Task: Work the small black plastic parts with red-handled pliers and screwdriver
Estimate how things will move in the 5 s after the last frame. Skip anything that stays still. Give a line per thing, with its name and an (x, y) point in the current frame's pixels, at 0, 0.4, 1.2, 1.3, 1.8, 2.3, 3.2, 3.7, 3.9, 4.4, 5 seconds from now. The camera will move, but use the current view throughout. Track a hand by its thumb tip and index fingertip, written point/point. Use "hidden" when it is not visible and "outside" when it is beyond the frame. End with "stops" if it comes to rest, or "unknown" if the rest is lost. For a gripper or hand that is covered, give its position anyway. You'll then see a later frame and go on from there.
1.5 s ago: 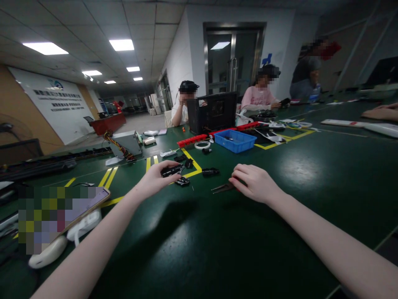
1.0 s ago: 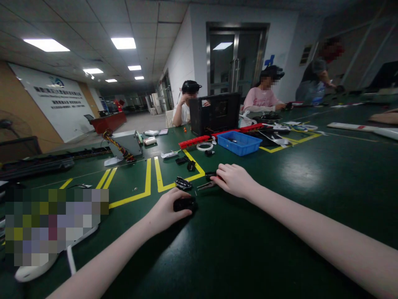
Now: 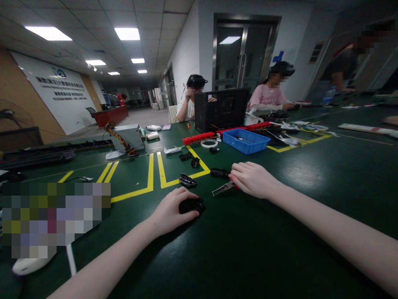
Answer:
red-handled needle-nose pliers: (229, 185) (229, 186) (227, 181) (227, 181) (222, 184) (212, 186) (214, 188) (212, 192) (213, 189) (224, 200) (226, 199)
left hand: (198, 213)/(201, 199) (200, 216)/(202, 201) (200, 217)/(203, 201) (200, 217)/(203, 201) (199, 217)/(203, 202) (199, 216)/(201, 198) (198, 217)/(197, 178) (198, 213)/(200, 184) (198, 214)/(201, 185) (203, 212)/(206, 195) (206, 211)/(206, 194)
right hand: (230, 175)/(234, 178) (229, 177)/(234, 180) (228, 171)/(231, 172) (226, 172)/(230, 173) (220, 175)/(226, 176) (212, 174)/(218, 176) (213, 177)/(219, 180) (210, 182)/(218, 185) (213, 179)/(220, 181) (227, 190)/(231, 188) (231, 191)/(234, 189)

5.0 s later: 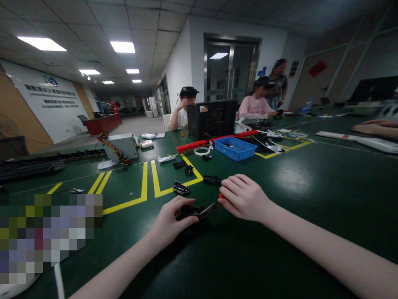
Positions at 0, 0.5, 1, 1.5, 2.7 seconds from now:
red-handled needle-nose pliers: (216, 205) (216, 203) (238, 188) (254, 162) (240, 193)
small black plastic part: (190, 213) (190, 210) (214, 192) (242, 165) (235, 167)
small black plastic part: (211, 180) (211, 180) (211, 180) (211, 180) (223, 210)
left hand: (197, 217)/(198, 201) (197, 213)/(197, 197) (198, 217)/(196, 192) (199, 223)/(205, 213) (219, 213)/(229, 212)
right hand: (219, 197)/(223, 194) (220, 198)/(223, 192) (240, 183)/(245, 179) (253, 157)/(260, 154) (242, 184)/(244, 189)

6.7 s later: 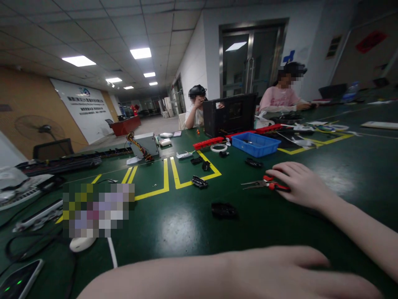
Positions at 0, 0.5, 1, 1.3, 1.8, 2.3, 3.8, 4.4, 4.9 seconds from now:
red-handled needle-nose pliers: (265, 183) (257, 163) (244, 185) (238, 195) (239, 199) stops
small black plastic part: (224, 211) (224, 210) (222, 212) (218, 212) (215, 209) (210, 207) (212, 209) (209, 205) (210, 204)
right hand: (276, 184)/(266, 174) (253, 173)/(255, 163) (247, 190)/(243, 176) (242, 200)/(238, 184) (244, 205)/(241, 188) (243, 206)/(241, 189) (244, 205)/(244, 188) (242, 201)/(245, 193) (245, 200)/(248, 194)

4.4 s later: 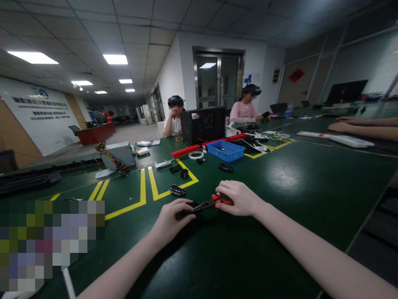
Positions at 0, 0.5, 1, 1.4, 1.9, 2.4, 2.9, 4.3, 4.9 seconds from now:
right hand: (215, 204)/(217, 196) (217, 203)/(220, 197) (215, 205)/(219, 198) (217, 205)/(220, 197) (216, 216)/(219, 197) (218, 209)/(220, 192) (217, 211)/(221, 197) stops

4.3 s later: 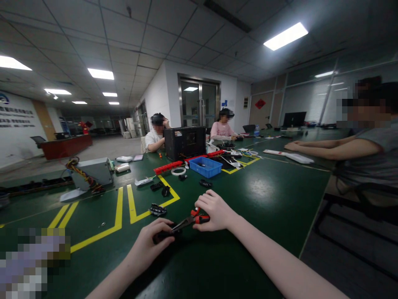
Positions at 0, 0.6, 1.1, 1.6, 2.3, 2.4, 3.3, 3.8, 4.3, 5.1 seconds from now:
left hand: (172, 237)/(173, 236) (171, 237)/(172, 235) (172, 236)/(174, 234) (172, 236)/(174, 233) (171, 234)/(171, 230) stops
right hand: (194, 227)/(198, 211) (193, 228)/(198, 213) (195, 226)/(199, 212) (194, 226)/(198, 212) (192, 222)/(195, 211) (192, 223)/(195, 212) (196, 212)/(193, 205) (196, 218)/(195, 212) (196, 221)/(194, 215) (197, 219)/(195, 212)

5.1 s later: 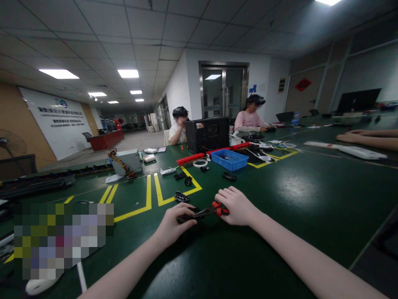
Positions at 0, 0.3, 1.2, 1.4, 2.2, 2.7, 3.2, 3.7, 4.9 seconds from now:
small black plastic part: (188, 216) (188, 216) (187, 214) (187, 215) (187, 214) (186, 213) (189, 220) (194, 224) (194, 224)
left hand: (196, 221)/(196, 217) (196, 221)/(197, 217) (194, 218)/(194, 216) (195, 219)/(194, 216) (195, 219)/(194, 216) (194, 218)/(194, 215) (197, 225)/(198, 222) (196, 228)/(200, 225) (202, 240)/(200, 210)

